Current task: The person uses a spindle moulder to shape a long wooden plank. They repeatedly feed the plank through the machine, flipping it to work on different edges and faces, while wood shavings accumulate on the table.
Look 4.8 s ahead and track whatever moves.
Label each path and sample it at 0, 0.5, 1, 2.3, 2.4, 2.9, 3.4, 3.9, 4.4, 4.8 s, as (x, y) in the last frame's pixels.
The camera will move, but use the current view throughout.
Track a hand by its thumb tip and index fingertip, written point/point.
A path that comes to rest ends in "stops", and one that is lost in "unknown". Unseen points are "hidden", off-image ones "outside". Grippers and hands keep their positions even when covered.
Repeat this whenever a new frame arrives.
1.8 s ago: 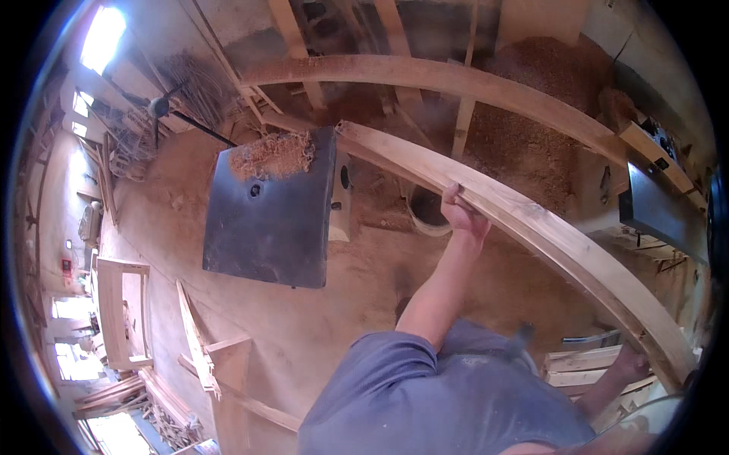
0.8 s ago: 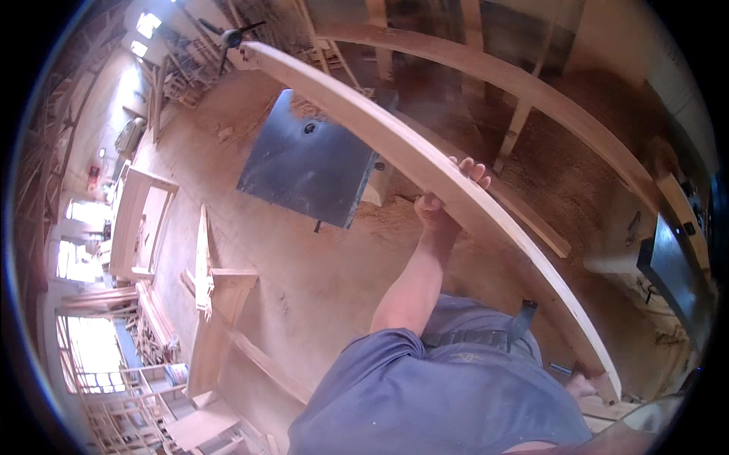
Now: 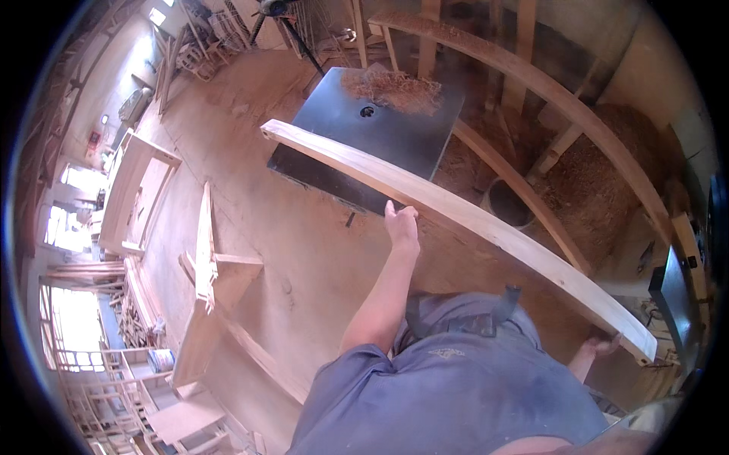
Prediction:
long pale grooved wooden plank: (461, 214) (413, 180) (405, 164) (437, 224) (450, 228) (481, 234) (457, 213) (453, 210) (444, 209) (446, 214)
left hand: (415, 211)/(401, 195) (354, 207)/(345, 187) (332, 232)/(326, 218) (356, 147)/(354, 148) (382, 152)/(380, 153) (444, 150)/(438, 149) (423, 133)/(416, 134) (419, 127)/(414, 130) (409, 128)/(404, 132) (410, 129)/(404, 132)
right hand: (620, 334)/(620, 317) (571, 250)/(566, 255) (512, 193)/(511, 196) (554, 315)/(548, 312) (552, 316)/(545, 312) (539, 332)/(534, 324) (531, 320)/(524, 310) (518, 327)/(512, 317) (513, 322)/(507, 314) (511, 333)/(504, 322)

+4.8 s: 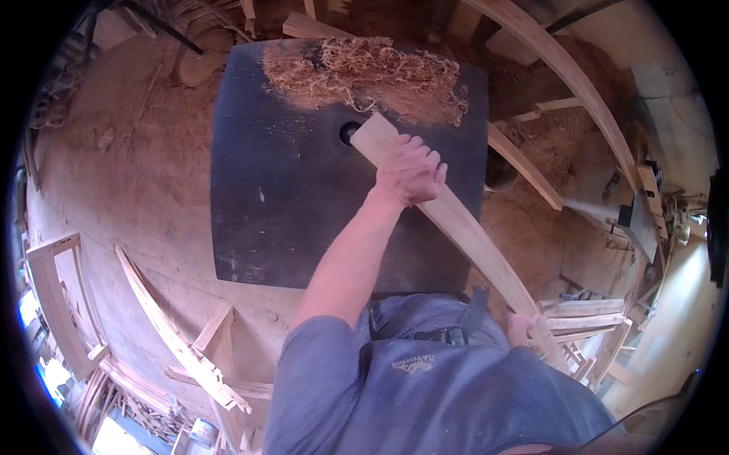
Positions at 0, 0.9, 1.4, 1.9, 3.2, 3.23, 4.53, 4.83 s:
long pale grooved wooden plank: (475, 241) (464, 254) (464, 263) (467, 257) (469, 254) (468, 254) (472, 239) (467, 245)
left hand: (437, 166)/(425, 168) (421, 175)/(413, 180) (405, 216)/(400, 211) (425, 191)/(411, 196) (449, 175)/(437, 181) (448, 174)/(437, 180) (434, 139)/(424, 146) (425, 147)/(414, 157)
right hand: (540, 311)/(527, 298) (534, 321)/(523, 307) (536, 311)/(524, 302) (539, 310)/(530, 296) (523, 313)/(523, 311) (522, 314)/(523, 313) (514, 316)/(534, 312) (539, 319)/(527, 311)

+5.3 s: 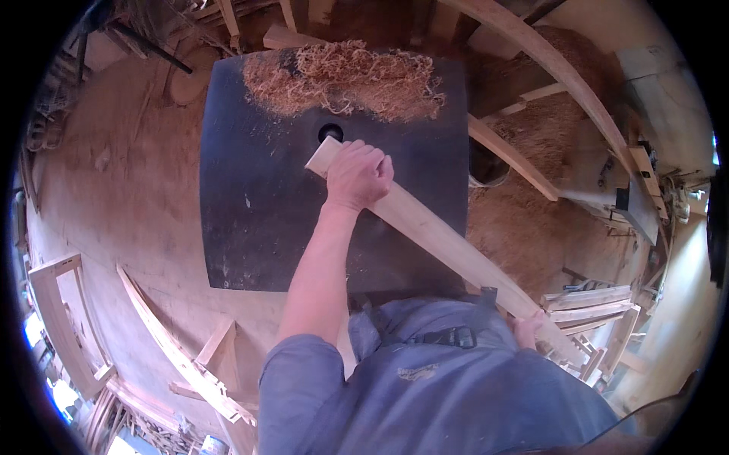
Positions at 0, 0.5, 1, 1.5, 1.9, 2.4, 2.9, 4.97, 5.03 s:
long pale grooved wooden plank: (456, 253) (468, 252) (470, 244) (462, 237) (458, 238) (455, 254) (462, 265) (474, 229) (472, 227)
left hand: (387, 158)/(378, 167) (409, 172)/(398, 179) (428, 152)/(415, 159) (416, 142)/(405, 149) (415, 140)/(405, 149) (395, 153)/(385, 163) (308, 171)/(287, 153) (270, 136)/(251, 125) (261, 136)/(242, 124)
right hand: (544, 308)/(526, 301) (539, 300)/(530, 301) (548, 308)/(534, 306) (544, 312)/(527, 308) (538, 318)/(522, 315) (536, 313)/(524, 310) (540, 303)/(532, 295) (546, 275)/(536, 262) (544, 272)/(534, 260)

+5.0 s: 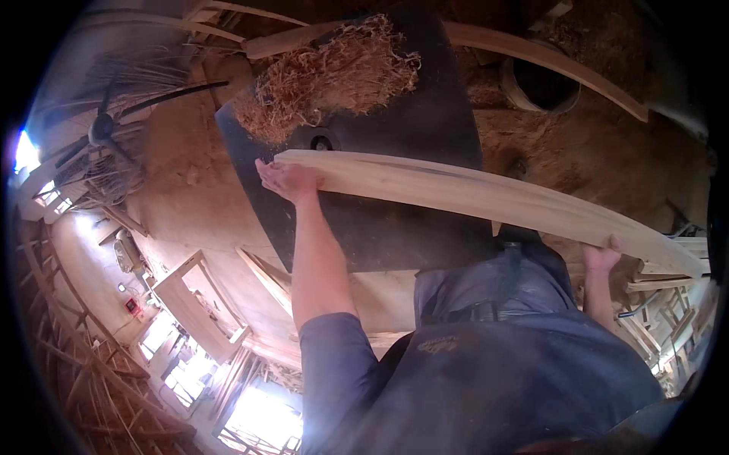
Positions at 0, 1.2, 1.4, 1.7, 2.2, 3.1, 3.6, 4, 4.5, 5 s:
long pale grooved wooden plank: (501, 199) (484, 191) (476, 191) (455, 185) (391, 178) (471, 183) (455, 184) (419, 178) (376, 175) (414, 176)
left hand: (273, 164)/(256, 160) (307, 149)/(277, 162) (302, 151)/(274, 162) (280, 152)/(254, 163) (234, 154)/(215, 161) (353, 149)/(316, 157) (325, 151)/(293, 157) (280, 150)/(255, 157) (235, 150)/(220, 157) (342, 146)/(311, 153)
right hand: (614, 237)/(608, 216) (653, 235)/(652, 231) (651, 234)/(648, 229) (643, 231)/(638, 223) (601, 217)/(587, 201) (668, 255)/(663, 243) (664, 247)/(660, 235) (653, 238)/(649, 225) (630, 229)/(629, 218) (659, 224)/(644, 217)

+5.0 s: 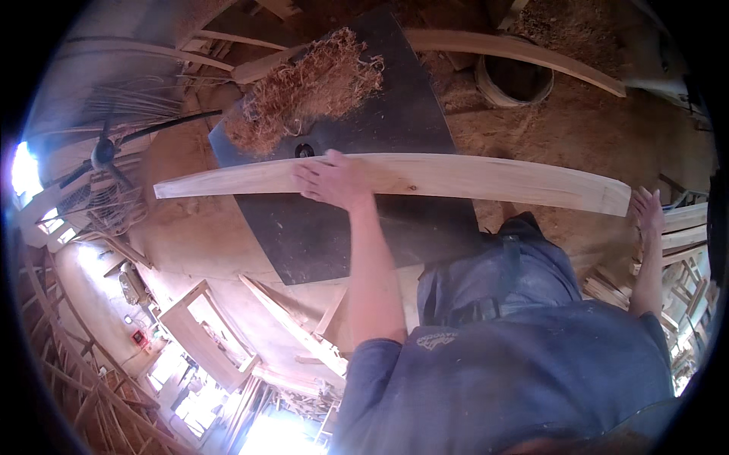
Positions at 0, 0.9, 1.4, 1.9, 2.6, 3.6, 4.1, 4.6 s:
long pale grooved wooden plank: (399, 174) (340, 169) (302, 174) (282, 187) (278, 232) (297, 255) (383, 221) (399, 198)
left hand: (328, 151)/(301, 160) (279, 161)/(258, 169) (237, 177)/(224, 186) (215, 211)/(226, 205) (236, 265)/(235, 261) (258, 287)/(269, 286) (366, 221)/(347, 228) (335, 180)/(308, 184)
right hand: (657, 195)/(642, 192) (548, 191)/(551, 154) (479, 179)/(461, 141) (419, 160)/(387, 130) (344, 175)/(309, 159) (393, 195)/(358, 177) (621, 210)/(614, 179) (502, 245)/(501, 194)

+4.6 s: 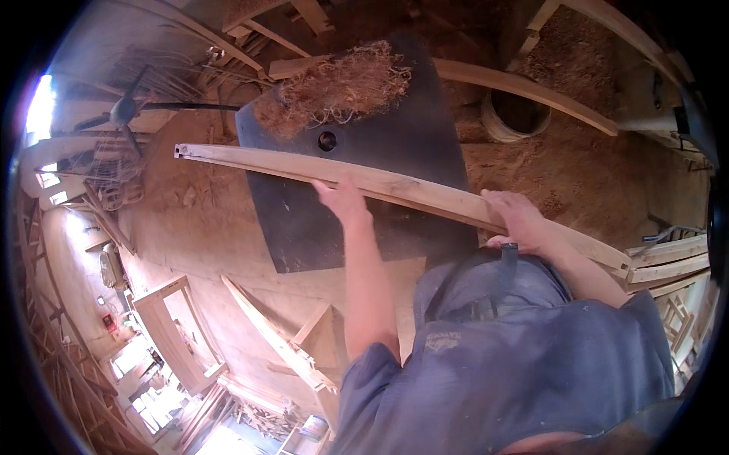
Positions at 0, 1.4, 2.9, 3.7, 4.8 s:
long pale grooved wooden plank: (404, 191) (476, 211) (525, 220) (467, 195) (392, 173)
left hand: (347, 171)/(319, 175) (341, 156)/(316, 160) (442, 182)/(415, 184) (319, 161)/(298, 164) (249, 148)/(235, 154)
right hand: (495, 240)/(495, 194) (591, 240)/(591, 245) (629, 240)/(630, 246) (581, 202)/(585, 212) (517, 164)/(522, 175)

